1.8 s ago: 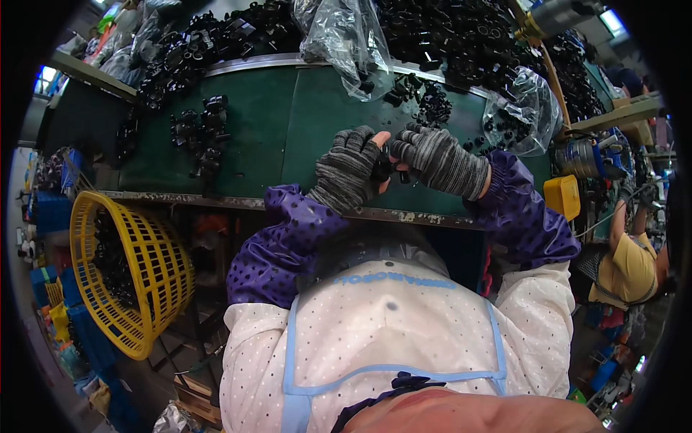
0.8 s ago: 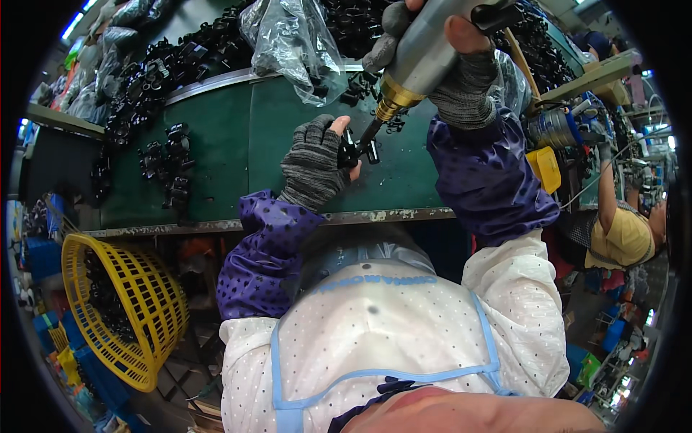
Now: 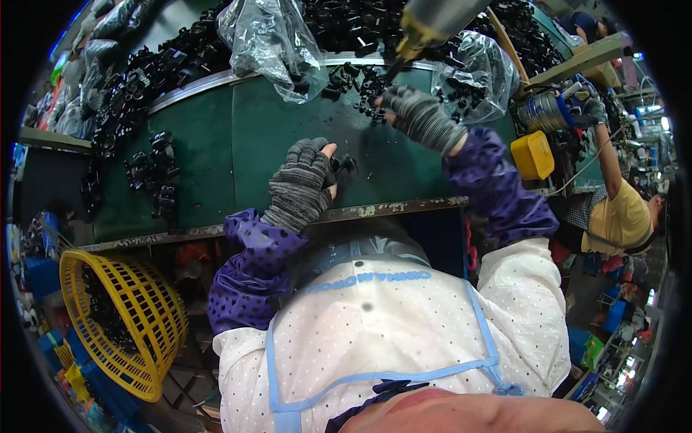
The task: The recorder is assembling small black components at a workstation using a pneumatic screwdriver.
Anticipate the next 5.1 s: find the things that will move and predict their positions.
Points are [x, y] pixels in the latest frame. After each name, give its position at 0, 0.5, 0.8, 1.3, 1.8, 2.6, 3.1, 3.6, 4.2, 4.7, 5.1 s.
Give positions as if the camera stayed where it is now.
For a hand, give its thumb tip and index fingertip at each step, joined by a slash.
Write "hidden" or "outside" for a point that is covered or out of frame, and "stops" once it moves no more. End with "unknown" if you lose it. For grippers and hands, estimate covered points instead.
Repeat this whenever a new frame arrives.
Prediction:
black plastic assembly: [338, 168] [337, 164] [340, 164] [344, 152] [348, 160] [337, 175] [339, 175] [333, 164] hidden hidden hidden
black plastic assembly: [162, 149] [162, 149] [162, 149] [162, 149] [162, 149] [162, 149] [162, 149] [162, 149] [162, 149] [223, 123] [302, 170]
left hand: [330, 182]/[333, 144] [329, 178]/[333, 153] [328, 177]/[337, 155] [343, 172]/[350, 154] [342, 172]/[353, 149] [332, 179]/[338, 154] [332, 171]/[346, 153] [331, 163]/[335, 146] [259, 152]/[249, 133] [225, 126]/[217, 109] [296, 174]/[276, 140]
right hand: [384, 116]/[378, 99] [389, 119]/[388, 111] [354, 144]/[351, 140] [354, 140]/[350, 136] [374, 152]/[357, 139] [383, 137]/[382, 122] [337, 147]/[339, 135] [341, 139]/[339, 120] [402, 2]/[397, 3] [373, 84]/[368, 76] [353, 79]/[354, 73]

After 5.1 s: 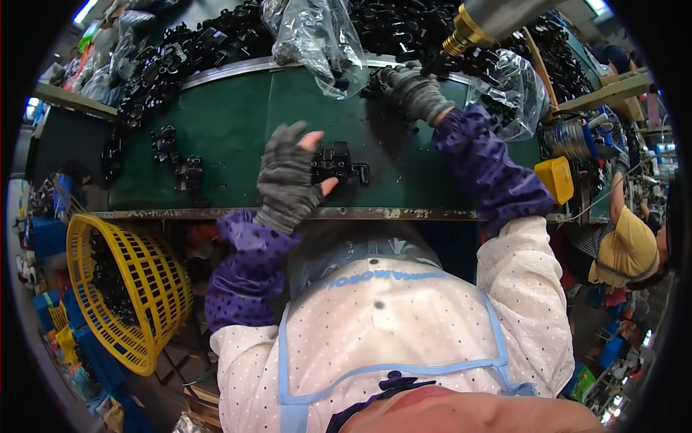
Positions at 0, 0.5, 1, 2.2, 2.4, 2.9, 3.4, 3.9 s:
silver pneumatic screwdriver: [497, 15] [518, 19] [542, 26] [502, 33] stops
black plastic assembly: [336, 165] [358, 164] [374, 155] [374, 175] [372, 168] [376, 164] [373, 163] [373, 168]
left hand: [327, 169]/[313, 132] [357, 177]/[354, 133] [369, 165]/[365, 119] [359, 187]/[371, 147] [358, 184]/[371, 153] stops
right hand: [392, 82]/[393, 77] [375, 161]/[375, 148] outside [418, 132]/[413, 106] [411, 137]/[411, 124] [387, 154]/[382, 149] [378, 150]/[374, 145] [434, 154]/[432, 134]

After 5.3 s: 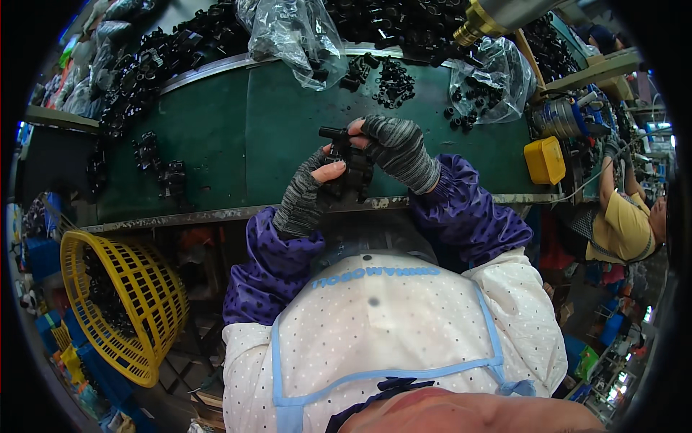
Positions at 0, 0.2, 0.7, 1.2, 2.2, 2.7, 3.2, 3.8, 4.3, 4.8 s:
silver pneumatic screwdriver: [505, 13] [505, 13] [505, 13] [505, 13] [505, 13] [480, 21] [443, 36] [453, 10] stops
black plastic assembly: [348, 166] [347, 166] [357, 101] hidden hidden hidden hidden hidden hidden hidden
black plastic assembly: [173, 179] [173, 179] [173, 179] [195, 165] [342, 161] [349, 142] [358, 144] [347, 153] [352, 151] [343, 151]
left hand: [338, 165]/[349, 147] [343, 165]/[348, 146] [292, 141]/[301, 115] [203, 163]/[199, 147] [340, 179]/[346, 131] [344, 154]/[335, 110] [354, 151]/[346, 104] [333, 172]/[340, 136] [336, 171]/[347, 144] [336, 169]/[351, 144]
right hand: [354, 140]/[353, 129] [347, 140]/[348, 124] [366, 95]/[357, 99] [394, 36]/[391, 33] [361, 155]/[364, 144] outside [461, 27]/outside [386, 109]/[385, 86] [366, 134]/[359, 138] [350, 136]/[346, 131]

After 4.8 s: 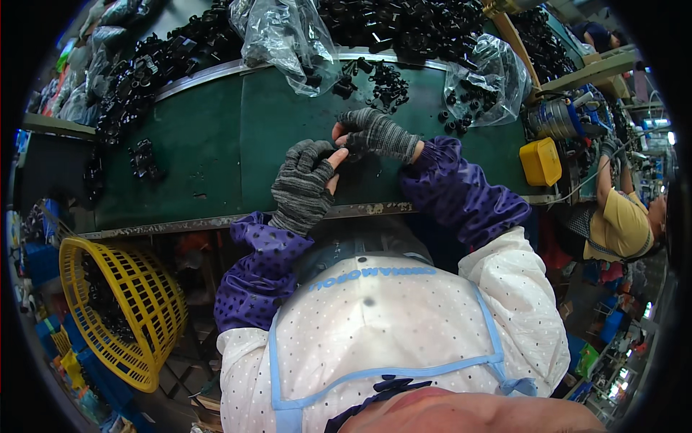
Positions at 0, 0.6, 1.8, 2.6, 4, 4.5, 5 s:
black plastic assembly: [337, 158] [336, 161] [342, 172] [400, 58] hidden hidden hidden
black plastic assembly: [143, 159] [143, 159] [143, 159] [143, 159] [304, 183] [331, 165] [335, 165]
left hand: [331, 175]/[346, 151] [330, 177]/[335, 144] [331, 172]/[338, 148] [286, 157]/[303, 137] [295, 195]/[304, 144] [332, 177]/[322, 131] [339, 173]/[327, 129]
right hand: [345, 142]/[341, 138] [431, 119]/[439, 97] [346, 148]/[345, 133] [416, 52]/[407, 58] [371, 94]/[369, 94] [352, 160]/[349, 146] [387, 109]/[389, 76]

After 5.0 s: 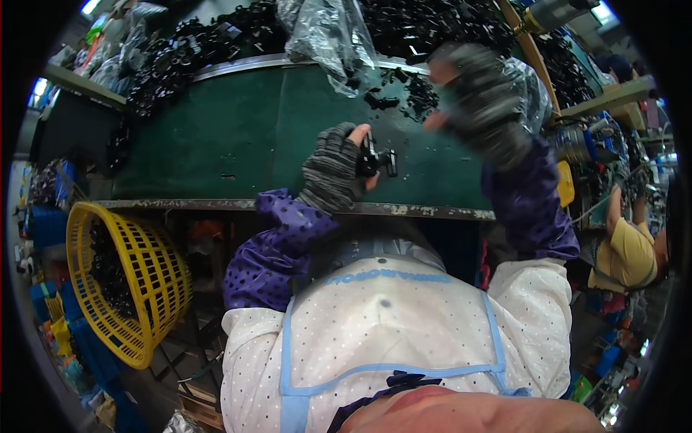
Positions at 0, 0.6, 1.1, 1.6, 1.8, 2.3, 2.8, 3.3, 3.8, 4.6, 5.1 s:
silver pneumatic screwdriver: [557, 13] [476, 69] [480, 55] hidden hidden hidden [576, 43] stops
black plastic assembly: [373, 159] [399, 150] [390, 153] [385, 155] [389, 156] [389, 155] [393, 155] [395, 162] [379, 169] [383, 165] [358, 168]
left hand: [370, 172]/[368, 127] [384, 158]/[386, 111] [379, 164]/[385, 118] [367, 174]/[376, 146] [366, 173]/[380, 151] [368, 175]/[386, 155] [365, 173]/[380, 148] [374, 172]/[376, 145] [352, 169]/[369, 153] [361, 171]/[371, 150] [355, 172]/[356, 143]
right hand: [429, 114]/[436, 84] [514, 63]/[466, 19] [510, 49]/[456, 8] [413, 122]/[413, 120] [396, 147]/[389, 143] [386, 149]/[381, 143] [460, 142]/[462, 116] [407, 142]/[405, 126] [391, 163]/[383, 151] [379, 150]/[377, 120] [361, 140]/[364, 122]

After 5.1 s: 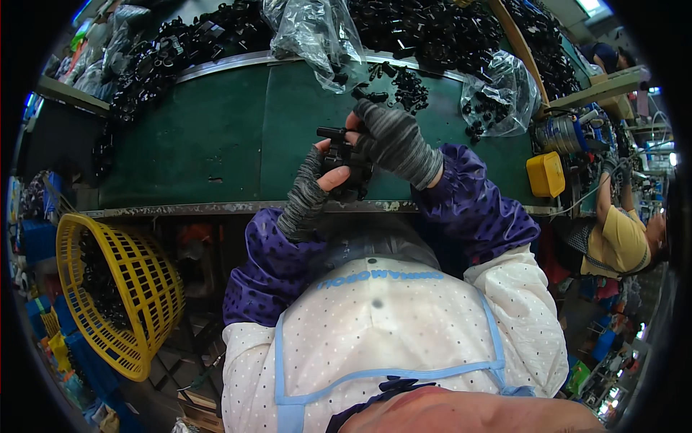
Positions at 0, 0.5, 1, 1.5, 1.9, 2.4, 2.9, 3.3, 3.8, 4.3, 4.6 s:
black plastic assembly: [347, 166] [342, 91] hidden hidden hidden hidden hidden hidden hidden hidden hidden
bunch of black plastic assemblies: [168, 56] [168, 56] [168, 56] [181, 75] [189, 86] [181, 114] [194, 144] [190, 153] stops
pair of black plastic assemblies: hidden hidden hidden hidden outside outside outside [201, 33] [181, 55] [197, 58] [227, 69]
black plastic assembly: [105, 152] [105, 152] [105, 152] [105, 152] [105, 152] [105, 152] [105, 152] [107, 141] [120, 138] [124, 134] [124, 134]
left hand: [343, 169]/[342, 140] [264, 155]/[283, 125] [132, 168]/[134, 159] [150, 56]/[136, 52] [153, 73]/[145, 71] [149, 86]/[145, 80] [154, 121]/[155, 101] [108, 138]/[100, 137] [140, 143]/[134, 130] [126, 150]/[118, 143] [211, 202]/[173, 195]
right hand: [348, 137]/[349, 118] [345, 68]/[338, 76] outside [165, 32]/[179, 17] [167, 49]/[183, 41] [169, 67]/[189, 58] [200, 85]/[209, 78] [212, 36]/[209, 23] [183, 67]/[190, 56] [203, 75]/[215, 57] [231, 77]/[251, 63]

